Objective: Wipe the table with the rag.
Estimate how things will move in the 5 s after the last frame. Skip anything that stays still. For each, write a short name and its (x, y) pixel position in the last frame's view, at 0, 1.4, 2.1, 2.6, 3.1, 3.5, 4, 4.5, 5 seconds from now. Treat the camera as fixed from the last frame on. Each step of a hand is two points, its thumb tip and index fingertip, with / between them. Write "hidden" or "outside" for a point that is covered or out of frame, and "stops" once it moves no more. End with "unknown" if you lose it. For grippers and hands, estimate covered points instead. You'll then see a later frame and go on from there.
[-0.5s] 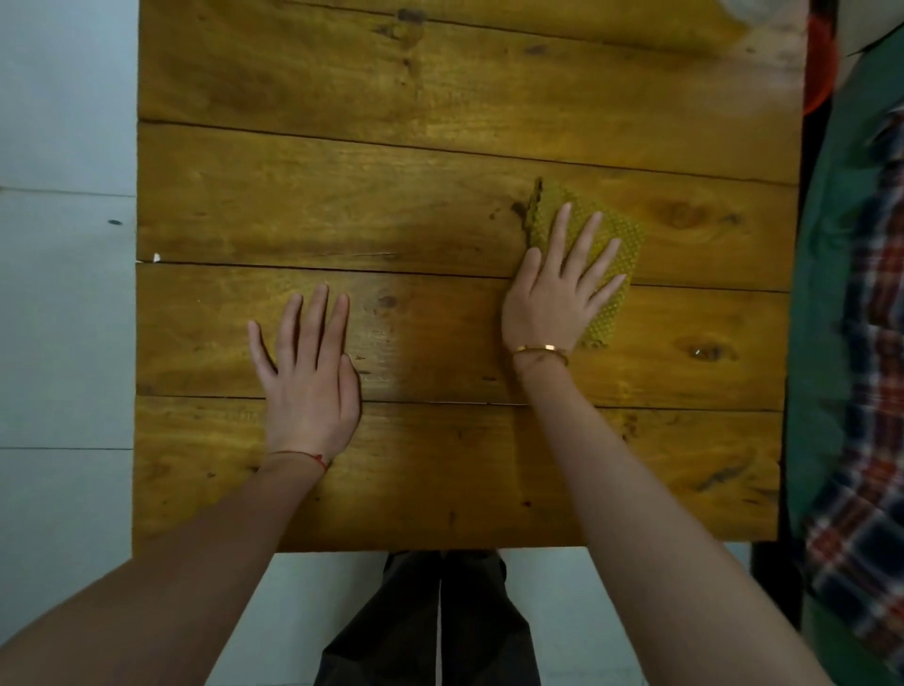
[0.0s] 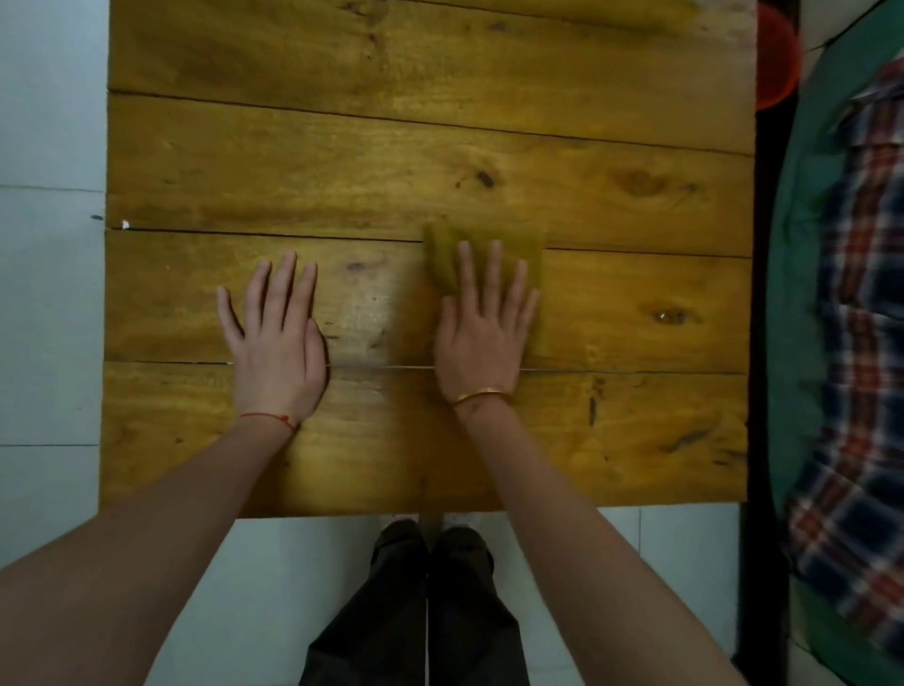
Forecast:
yellow-green knitted rag: (484, 283) (451, 276) (430, 155) (407, 194) (535, 277) (404, 404) (526, 332) (439, 355) (440, 354)
left hand: (308, 321)/(306, 263) (331, 299)/(318, 240) (331, 301)/(318, 241) (328, 305)/(314, 242) (304, 323)/(294, 272) (309, 434)/(293, 381) (381, 412)/(371, 359) (402, 370)/(381, 355) (419, 362)/(394, 362)
right hand: (453, 300)/(476, 250) (423, 305)/(430, 253) (404, 184)/(414, 130) (354, 212)/(367, 159) (488, 274)/(515, 230) (364, 435)/(368, 381) (483, 335)/(507, 288) (486, 341)/(503, 319) (492, 357)/(504, 359)

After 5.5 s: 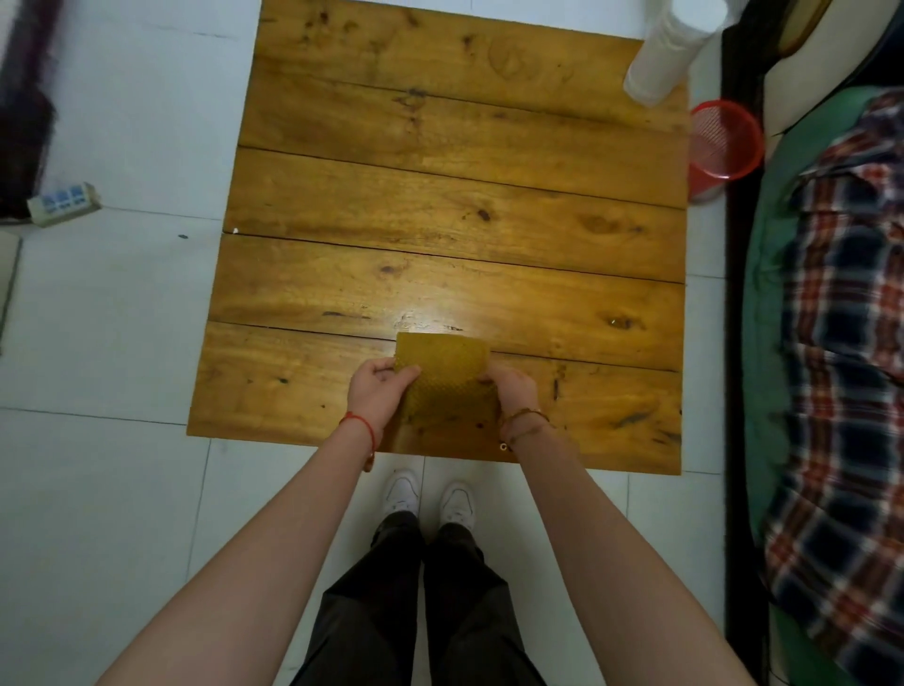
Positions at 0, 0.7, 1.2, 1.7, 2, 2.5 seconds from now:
yellow-green knitted rag: (444, 378) (422, 393) (371, 316) (293, 177) (283, 112) (302, 31)
left hand: (420, 369)/(399, 365) (390, 387)/(397, 370) (334, 302)/(336, 284) (251, 159)/(253, 127) (242, 106)/(240, 67) (261, 28)/outside
right hand: (479, 378)/(475, 379) (448, 373)/(445, 376) (406, 281)/(428, 276) (331, 169)/(343, 162) (325, 113)/(323, 91) (338, 31)/(342, 13)

